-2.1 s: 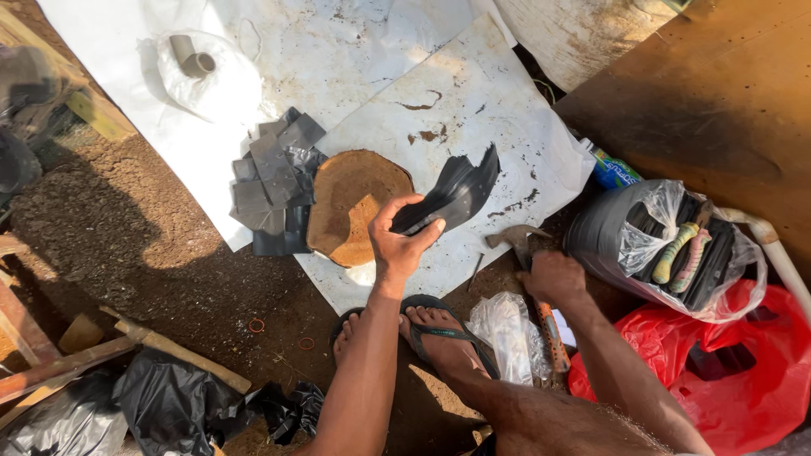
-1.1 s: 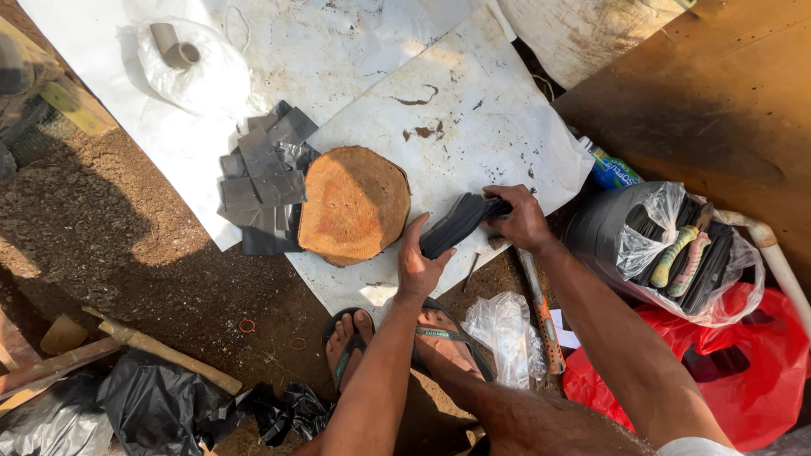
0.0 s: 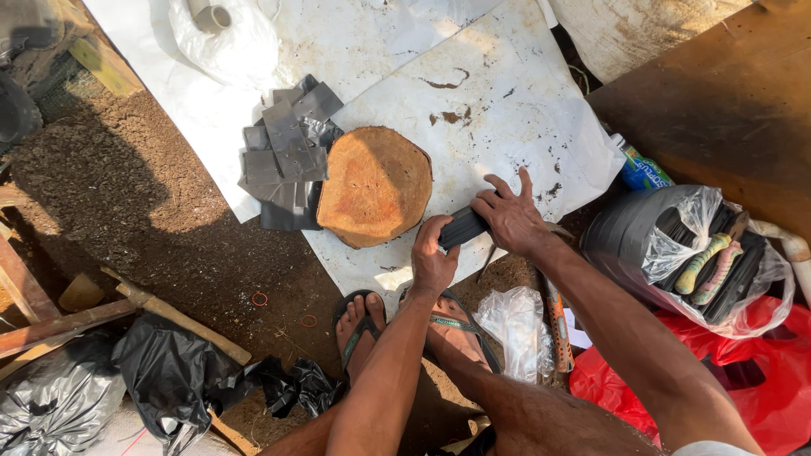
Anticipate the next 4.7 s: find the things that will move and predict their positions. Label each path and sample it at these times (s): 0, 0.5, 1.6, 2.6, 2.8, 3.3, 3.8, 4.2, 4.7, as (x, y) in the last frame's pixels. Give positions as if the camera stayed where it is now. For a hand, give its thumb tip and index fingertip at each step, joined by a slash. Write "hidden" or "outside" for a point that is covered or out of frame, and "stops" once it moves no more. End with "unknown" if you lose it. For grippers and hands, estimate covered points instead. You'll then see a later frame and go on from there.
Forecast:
stack of black plastic bags: (466, 225) (477, 211) (455, 242) (463, 232) (464, 231) (462, 230) (460, 227) (454, 235) (417, 233)
flat black plastic bag: hidden hidden hidden hidden hidden hidden hidden (482, 219) (510, 207)
left hand: (457, 247)/(449, 218) (472, 242)/(431, 213) (448, 218)/(464, 222) (479, 219)/(477, 212) (480, 219)/(478, 210) (474, 220)/(477, 222) (480, 229)/(475, 210) (460, 230)/(468, 229) (413, 220)/(431, 205)
right hand: (496, 222)/(475, 205) (493, 236)/(503, 220) (468, 235)/(476, 230) (486, 221)/(483, 219) (487, 220)/(483, 222) (487, 216)/(484, 217) (484, 209)/(485, 224) (480, 214)/(479, 229) (531, 182)/(527, 183)

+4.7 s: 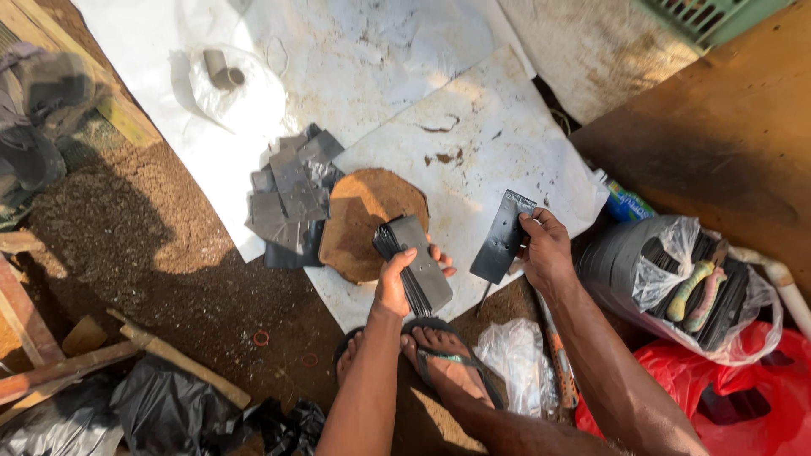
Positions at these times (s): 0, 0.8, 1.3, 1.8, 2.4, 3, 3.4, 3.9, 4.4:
stack of black plastic bags: (416, 263) (439, 251) (439, 245) (438, 246) (440, 246) (443, 253) stops
flat black plastic bag: (503, 237) (481, 186) stops
left hand: (412, 251)/(428, 237) (427, 225)/(448, 236) (436, 223)/(447, 224) (450, 231)/(455, 233) (450, 234)/(455, 233) (464, 247)/(466, 242) (462, 246)/(465, 245) (463, 250)/(464, 242) (450, 248)/(462, 251)
right hand: (523, 212)/(519, 213) (445, 235)/(452, 230) (454, 230)/(452, 228) (459, 232)/(456, 231) (463, 225)/(461, 229) (467, 236)/(466, 245) (470, 239)/(467, 246) (468, 237)/(468, 243) (471, 237)/(472, 248)

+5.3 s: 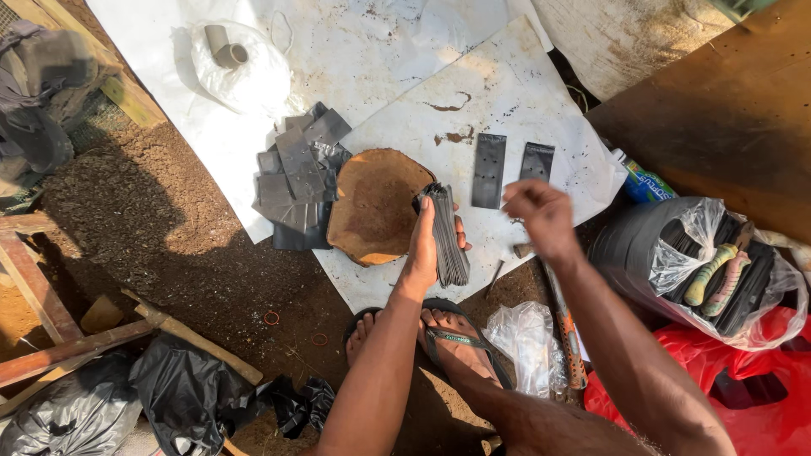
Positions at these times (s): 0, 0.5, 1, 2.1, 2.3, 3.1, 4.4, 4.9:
stack of black plastic bags: (444, 234) (451, 236) (452, 234) (452, 236) (454, 238) (450, 253) (449, 240) (450, 237)
flat black plastic bag: hidden hidden hidden hidden hidden (476, 236) (474, 159) (474, 159)
left hand: (423, 201)/(455, 210) (437, 205)/(458, 221) (441, 207)/(458, 212) (458, 215)/(467, 226) (456, 220)/(464, 230) (460, 245)/(469, 251) (429, 207)/(459, 222) (432, 209)/(458, 223)
right hand: (510, 197)/(511, 192) (464, 224)/(465, 221) (466, 222)/(466, 219) (470, 225)/(466, 202) (468, 226)/(467, 219) (479, 238)/(487, 217) (453, 236)/(460, 224) (460, 234)/(464, 225)

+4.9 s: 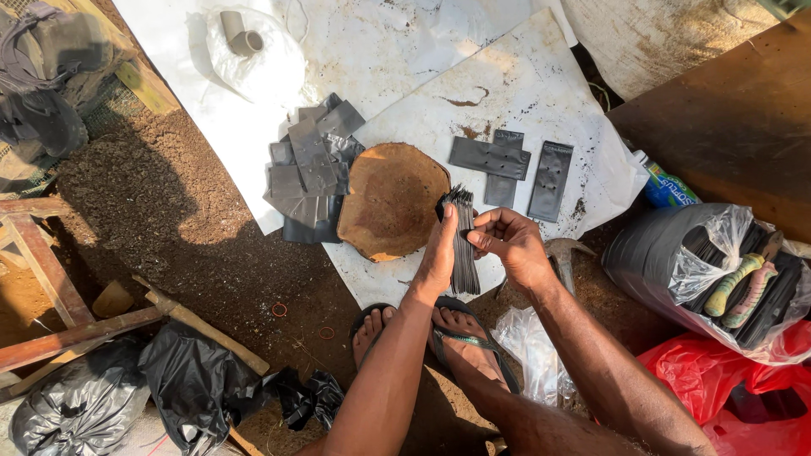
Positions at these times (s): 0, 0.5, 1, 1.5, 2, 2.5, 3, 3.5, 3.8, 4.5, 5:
stack of black plastic bags: (463, 239) (463, 240) (464, 239) (464, 242) (453, 245) (434, 242) (439, 241) (451, 241) (450, 239) (450, 235) (450, 247)
flat black plastic bag: hidden hidden hidden hidden (476, 250) (512, 230) (476, 181) stops
left hand: (445, 210)/(471, 224) (452, 213)/(469, 221) (464, 217)/(471, 224) (482, 237)/(483, 228) (461, 239)/(473, 248) (436, 235)/(455, 221) (416, 211)/(451, 219) (430, 209)/(461, 229) (442, 210)/(460, 226) (463, 222)/(468, 220) (468, 238)/(474, 239)
right hand: (473, 236)/(477, 227) (477, 234)/(478, 227) (478, 230)/(477, 227) (485, 218)/(483, 223) (489, 225)/(483, 232) (540, 203)/(531, 204) (472, 205)/(474, 200) (460, 227)/(462, 224) (462, 224)/(462, 221) (470, 216)/(469, 222) (478, 228)/(473, 238)

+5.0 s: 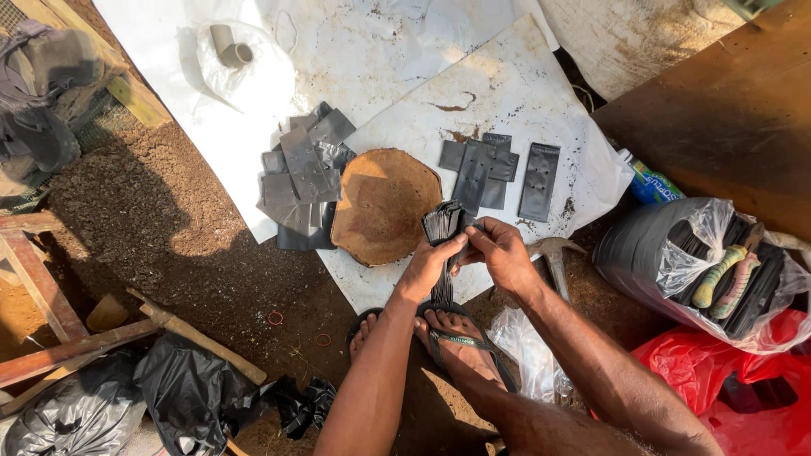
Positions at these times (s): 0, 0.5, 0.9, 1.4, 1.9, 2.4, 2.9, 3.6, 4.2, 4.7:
stack of black plastic bags: (442, 247) (412, 239) (426, 240) (444, 238) (447, 236) (446, 236) (445, 234) (444, 234) (438, 237) (405, 230)
flat black plastic bag: hidden (498, 232) (490, 157) (463, 160) stops
flat black plastic bag: hidden hidden hidden hidden hidden hidden hidden hidden (464, 229) (509, 210)
left hand: (460, 237)/(466, 239) (410, 219)/(428, 214) (422, 214)/(439, 217) (420, 208)/(454, 227) (431, 207)/(457, 225) (434, 209)/(453, 224) (448, 215)/(459, 224) (454, 219)/(462, 231) (451, 228)/(464, 233) (405, 213)/(426, 202)
right hand: (470, 228)/(465, 238) (534, 212)/(527, 214) (518, 173)/(517, 168) (458, 229)/(462, 220) (457, 222)/(460, 216) (456, 222)/(458, 218) (458, 221)/(459, 218) (460, 214)/(463, 219) (473, 220)/(467, 228) (533, 188)/(531, 178)

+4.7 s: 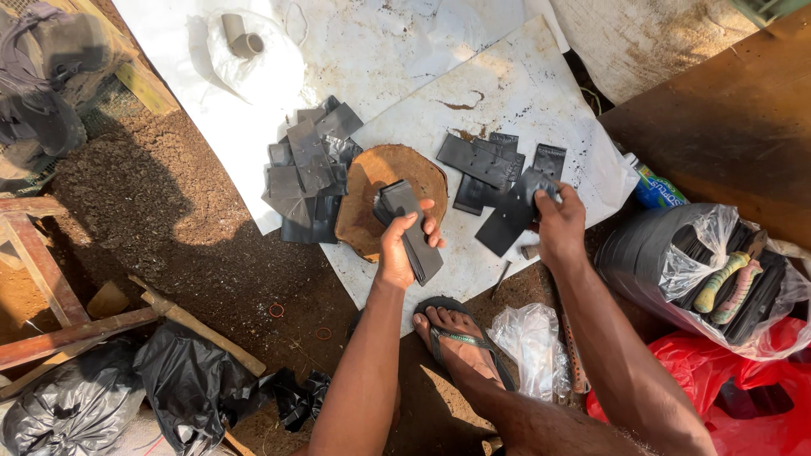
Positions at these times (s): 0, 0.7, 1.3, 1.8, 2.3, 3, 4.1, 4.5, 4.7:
stack of black plastic bags: (409, 231) (440, 232) (445, 226) (446, 226) (446, 224) (445, 226) (419, 228) (435, 228) (438, 228)
flat black plastic bag: (513, 213) (463, 168) stops
flat black plastic bag: hidden hidden hidden hidden hidden (466, 205) (501, 184) (479, 172) (479, 172)
left hand: (410, 213)/(431, 203) (415, 200)/(455, 204) (426, 202)/(459, 203) (445, 208)/(459, 203) (449, 206)/(462, 220) (458, 208)/(465, 222) (405, 201)/(440, 201) (420, 200)/(446, 221) (426, 201)/(447, 223)
right hand: (538, 191)/(536, 182) (453, 226)/(457, 216) (454, 220)/(456, 215) (457, 220)/(457, 215) (460, 218)/(459, 216) (471, 211)/(472, 225) (509, 160)/(515, 146) (446, 209)/(449, 197) (444, 210)/(449, 199)

